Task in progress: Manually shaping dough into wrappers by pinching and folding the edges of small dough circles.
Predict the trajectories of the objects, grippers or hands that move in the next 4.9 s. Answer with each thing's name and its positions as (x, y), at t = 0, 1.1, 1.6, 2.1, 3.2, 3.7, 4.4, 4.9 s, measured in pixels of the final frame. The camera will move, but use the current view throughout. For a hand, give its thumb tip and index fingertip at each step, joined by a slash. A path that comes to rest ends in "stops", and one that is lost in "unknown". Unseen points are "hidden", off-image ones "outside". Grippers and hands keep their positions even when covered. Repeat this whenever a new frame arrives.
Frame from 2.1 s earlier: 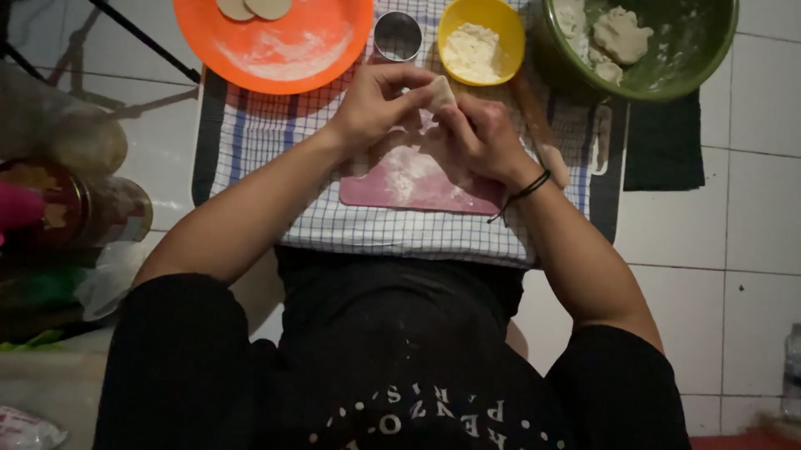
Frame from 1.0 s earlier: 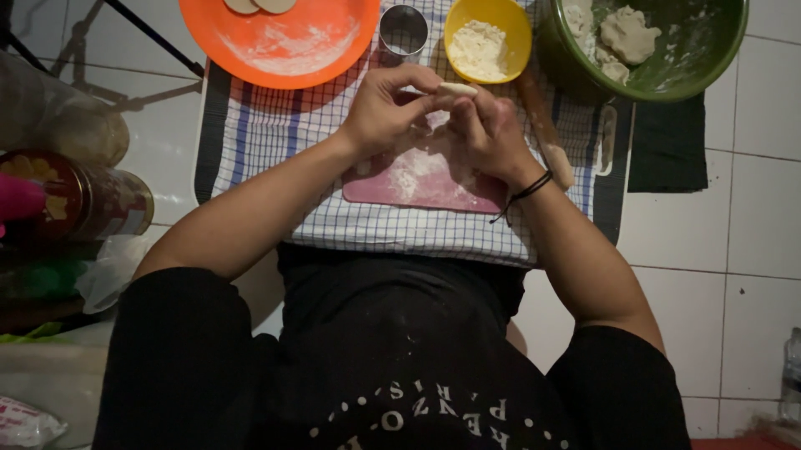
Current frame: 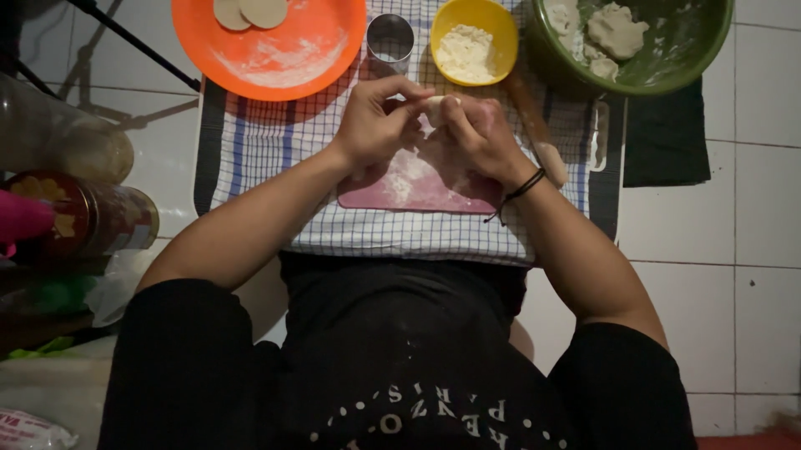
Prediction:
small pale dough circle: (436, 108) (428, 115) (436, 108) (438, 106) (430, 120) (432, 134) (443, 111) (451, 95)
left hand: (427, 107)/(435, 103) (428, 92)/(437, 81) (431, 100)/(435, 82) (434, 106)/(440, 97) (428, 103)/(435, 101) (440, 109)/(447, 119) (437, 109)/(437, 93) (446, 107)/(447, 94)
right hand: (446, 104)/(439, 126) (430, 125)/(445, 148) (431, 119)/(446, 143) (439, 121)/(431, 120) (422, 135)/(429, 122) (419, 151)/(437, 153) (433, 125)/(450, 130) (445, 102)/(451, 106)

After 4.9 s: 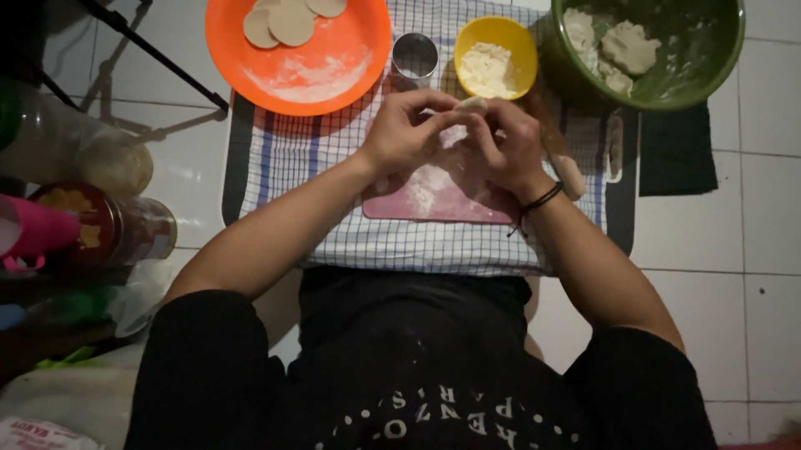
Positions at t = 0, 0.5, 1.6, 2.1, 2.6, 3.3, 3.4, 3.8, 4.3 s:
small pale dough circle: (471, 108) (472, 120) (477, 133) (469, 133) (468, 137) (462, 133) (463, 134) (462, 136) (474, 143)
left hand: (466, 119)/(466, 107) (478, 131)/(472, 104) (466, 130)/(467, 130) (470, 139)/(474, 126) (466, 143)/(472, 128) (355, 90)/(356, 75) (354, 87)/(356, 73) (355, 78)/(359, 63) (399, 93)/(411, 87)
right hand: (465, 114)/(470, 118) (469, 124)/(471, 115) (475, 138)/(486, 123) (466, 143)/(478, 132) (463, 142)/(470, 139) (470, 147)/(475, 137) (468, 147)/(475, 137) (469, 149)/(475, 140) (489, 153)/(492, 145)

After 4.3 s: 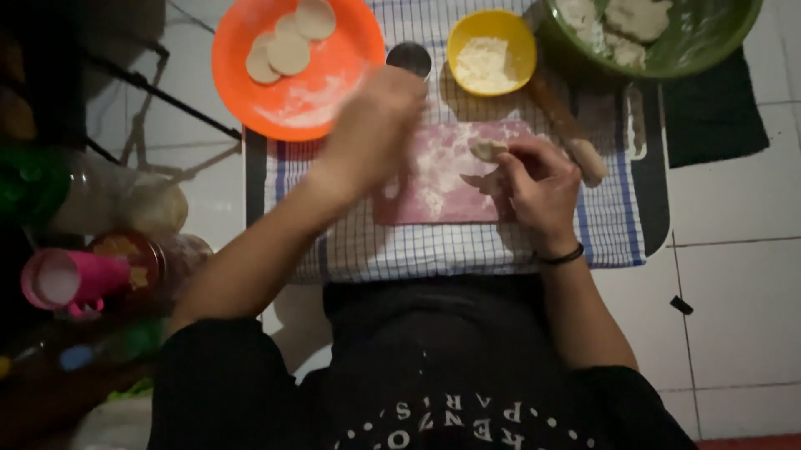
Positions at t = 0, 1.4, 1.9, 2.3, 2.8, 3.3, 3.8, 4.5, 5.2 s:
small pale dough circle: (487, 150) (479, 159) (471, 157) (482, 153) (478, 155) (475, 158) (479, 155) (483, 153) (473, 161)
left hand: (405, 111)/(415, 104) (475, 163)/(474, 153) (470, 148)/(473, 144) (475, 158)/(477, 149) (474, 157)/(475, 149) (474, 153)/(478, 148) (482, 175)/(486, 137) (481, 170)/(485, 153) (473, 169)/(475, 164)
right hand: (503, 158)/(505, 150) (477, 165)/(484, 163) (473, 164)/(484, 157) (484, 157)/(492, 151) (482, 159)/(490, 152) (479, 160)/(483, 154) (487, 157)/(492, 159) (493, 153)/(494, 152) (480, 164)/(487, 164)

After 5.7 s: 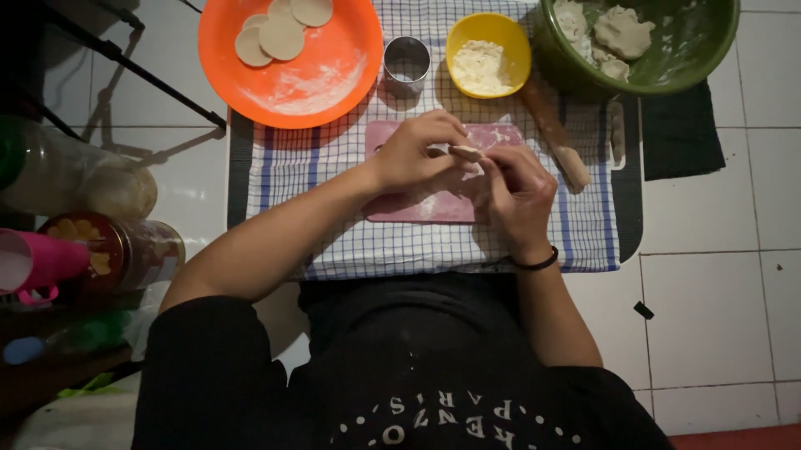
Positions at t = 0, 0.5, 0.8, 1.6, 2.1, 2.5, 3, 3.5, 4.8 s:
small pale dough circle: (466, 153) (465, 148) (471, 156) (466, 168) (466, 155) (471, 156) (468, 157) (484, 143) (473, 160)
left hand: (469, 165)/(470, 160) (466, 153)/(463, 151) (472, 161)/(472, 153) (473, 177)/(473, 169) (480, 158)/(481, 137) (482, 157)/(487, 142) (478, 156)/(476, 145) (477, 149)/(479, 121) (470, 150)/(476, 139)
right hand: (481, 157)/(481, 158) (475, 163)/(477, 150) (473, 164)/(474, 154) (463, 176)/(470, 186) (470, 167)/(472, 177) (472, 165)/(472, 175) (469, 167)/(470, 178) (485, 156)/(478, 171) (454, 185)/(482, 192)

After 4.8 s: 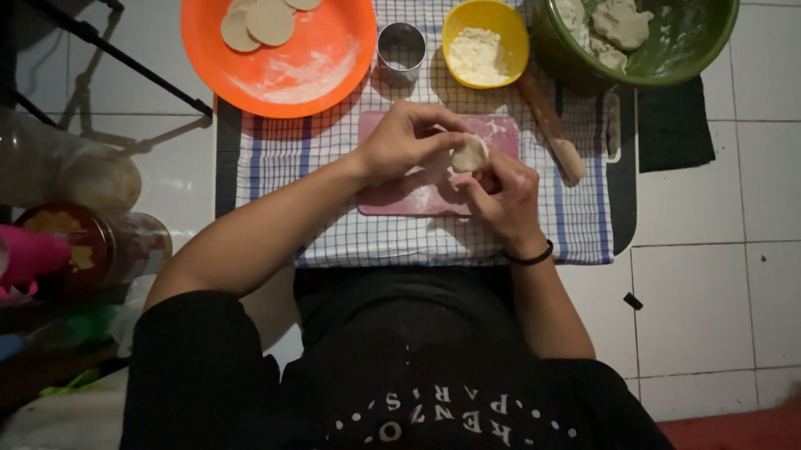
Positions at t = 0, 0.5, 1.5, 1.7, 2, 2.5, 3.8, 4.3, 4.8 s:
left hand: (465, 142)/(471, 131) (469, 149)/(475, 138) (465, 156)/(472, 154) (466, 156)/(473, 155) (468, 162)/(474, 139) (467, 166)/(472, 145) (469, 157)/(484, 136) (470, 158)/(479, 146) (467, 168)/(479, 149)
right hand: (449, 177)/(477, 185) (450, 163)/(471, 185) (478, 161)/(480, 189) (466, 167)/(479, 196) (474, 161)/(477, 181) (464, 167)/(473, 189) (477, 157)/(475, 186) stops

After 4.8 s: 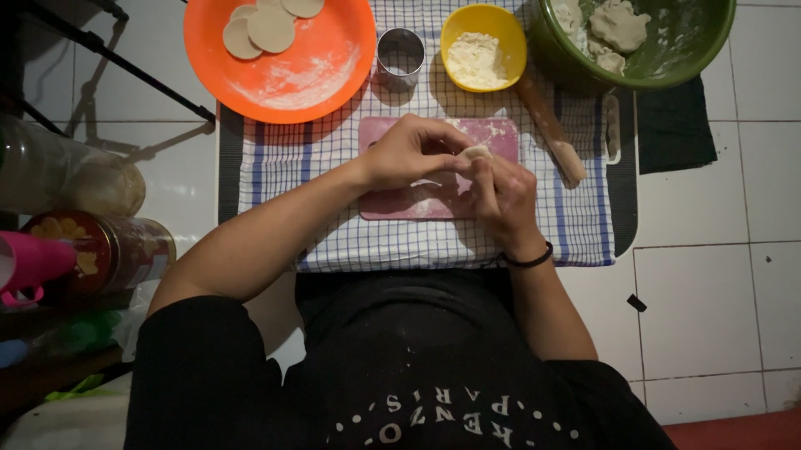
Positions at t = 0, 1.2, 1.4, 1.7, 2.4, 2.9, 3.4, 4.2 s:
right hand: (476, 154)/(462, 178) (471, 153)/(485, 186) (468, 157)/(475, 190) (475, 152)/(477, 187) (482, 153)/(481, 189) (471, 160)/(480, 194) (464, 166)/(462, 171) (459, 166)/(467, 183)

